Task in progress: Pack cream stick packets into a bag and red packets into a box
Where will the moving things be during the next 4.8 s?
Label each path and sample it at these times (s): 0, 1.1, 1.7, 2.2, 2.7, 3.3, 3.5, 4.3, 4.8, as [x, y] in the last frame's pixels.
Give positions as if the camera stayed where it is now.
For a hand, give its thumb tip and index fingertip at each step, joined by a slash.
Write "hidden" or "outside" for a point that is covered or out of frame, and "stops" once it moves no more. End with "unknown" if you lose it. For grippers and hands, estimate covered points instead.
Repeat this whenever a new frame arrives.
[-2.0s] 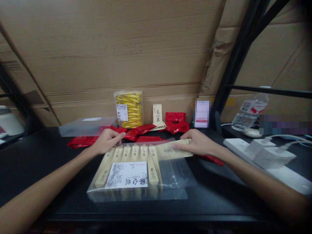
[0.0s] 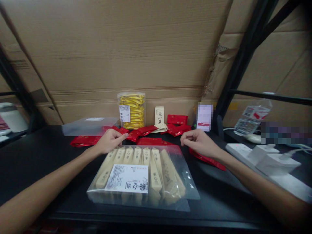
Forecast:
clear plastic bag of cream packets: [140, 175] [140, 173] [144, 174] [139, 169] stops
cream stick packet: [160, 128] [160, 129] [159, 132] [162, 133] [179, 123] [177, 148] [175, 148] [175, 159] [169, 159]
left hand: [129, 136]/[119, 148] [127, 135]/[114, 145] [128, 135]/[120, 148] [126, 133]/[112, 142] stops
right hand: [183, 143]/[183, 148] [164, 138]/[162, 134] [165, 138]/[161, 127] [168, 138]/[164, 131] [188, 113]/[186, 118] [175, 134]/[176, 142] [176, 135]/[173, 139] [176, 148]/[170, 144] [174, 158]/[173, 147]

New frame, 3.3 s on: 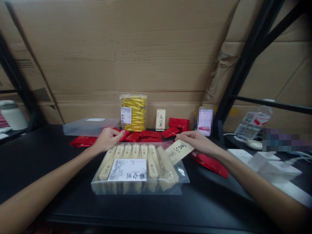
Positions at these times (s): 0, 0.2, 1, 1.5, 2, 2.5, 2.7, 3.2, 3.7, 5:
cream stick packet: [178, 151] [176, 150] [176, 161] [170, 160] [165, 160] stops
cream stick packet: [160, 119] [160, 119] [160, 119] [160, 119] [160, 119] [160, 119] [160, 119] [162, 117] [190, 115] [188, 158]
right hand: [176, 136]/[177, 145] [177, 138]/[174, 141] [177, 151]/[171, 147] [175, 161]/[174, 149] [168, 157]/[169, 141] [177, 134]/[175, 134] [164, 128]/[162, 121] [157, 130]/[159, 125] [190, 126]/[187, 115] [191, 148]/[180, 145]

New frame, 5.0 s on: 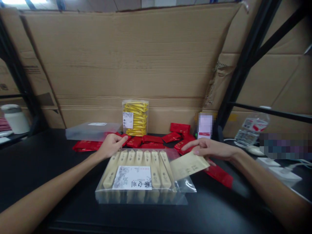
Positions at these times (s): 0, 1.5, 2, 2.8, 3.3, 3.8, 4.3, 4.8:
clear plastic bag of cream packets: [143, 176] [142, 175] [142, 176] [144, 176] [144, 173] [144, 175] [144, 175] [135, 165]
cream stick packet: [189, 164] [182, 160] [179, 170] [184, 180] [176, 163] [175, 168] [173, 170] hidden
right hand: [192, 154]/[181, 151] [190, 156]/[194, 155] [185, 167]/[179, 165] [224, 229]/[168, 181] [184, 184]/[172, 170] [196, 195]/[168, 175] [184, 173]/[176, 170] [188, 203]/[146, 137]

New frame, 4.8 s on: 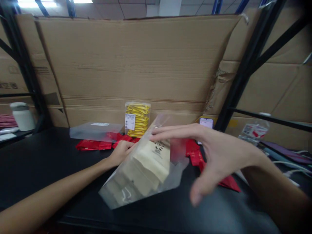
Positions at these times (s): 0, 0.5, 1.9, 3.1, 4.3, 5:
clear plastic bag of cream packets: [145, 166] [153, 147] [155, 144] stops
cream stick packet: [155, 153] [151, 123] hidden hidden hidden hidden
right hand: [191, 199]/[154, 141] [150, 131]/[152, 122] [170, 125]/[165, 118] [169, 121]/[167, 118] [169, 123]/[168, 117] [171, 125]/[164, 112]

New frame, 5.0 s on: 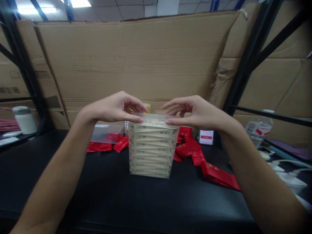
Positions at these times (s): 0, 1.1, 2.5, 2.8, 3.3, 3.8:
left hand: [143, 124]/[148, 115] [143, 121]/[147, 120] [141, 120]/[146, 120] [143, 121]/[146, 121] [142, 120]/[147, 123] [139, 126]/[144, 120]
right hand: [167, 126]/[161, 112] [166, 122]/[161, 122] [169, 122]/[160, 125] [172, 124]/[160, 123] [172, 124]/[161, 122] [169, 134]/[158, 119]

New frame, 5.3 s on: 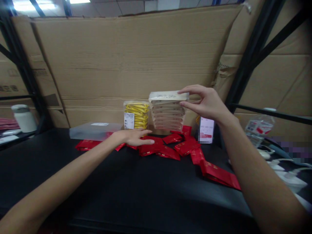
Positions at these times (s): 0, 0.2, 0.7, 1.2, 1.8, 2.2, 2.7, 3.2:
clear plastic bag of cream packets: [168, 112] [165, 113] [149, 121] [145, 122] [154, 149] [147, 124] [145, 114] [135, 123]
bunch of red packets: [154, 148] [154, 147] [150, 162] stops
left hand: [153, 143]/[152, 132] [151, 153]/[151, 142] [148, 169]/[154, 154] [139, 140]/[130, 127] unknown
right hand: [181, 104]/[178, 95] [179, 104]/[176, 94] [163, 111]/[159, 101] [158, 105]/[157, 93] [170, 131]/[155, 96] [161, 119]/[160, 90] [159, 120]/[151, 95] [153, 128]/[157, 123]

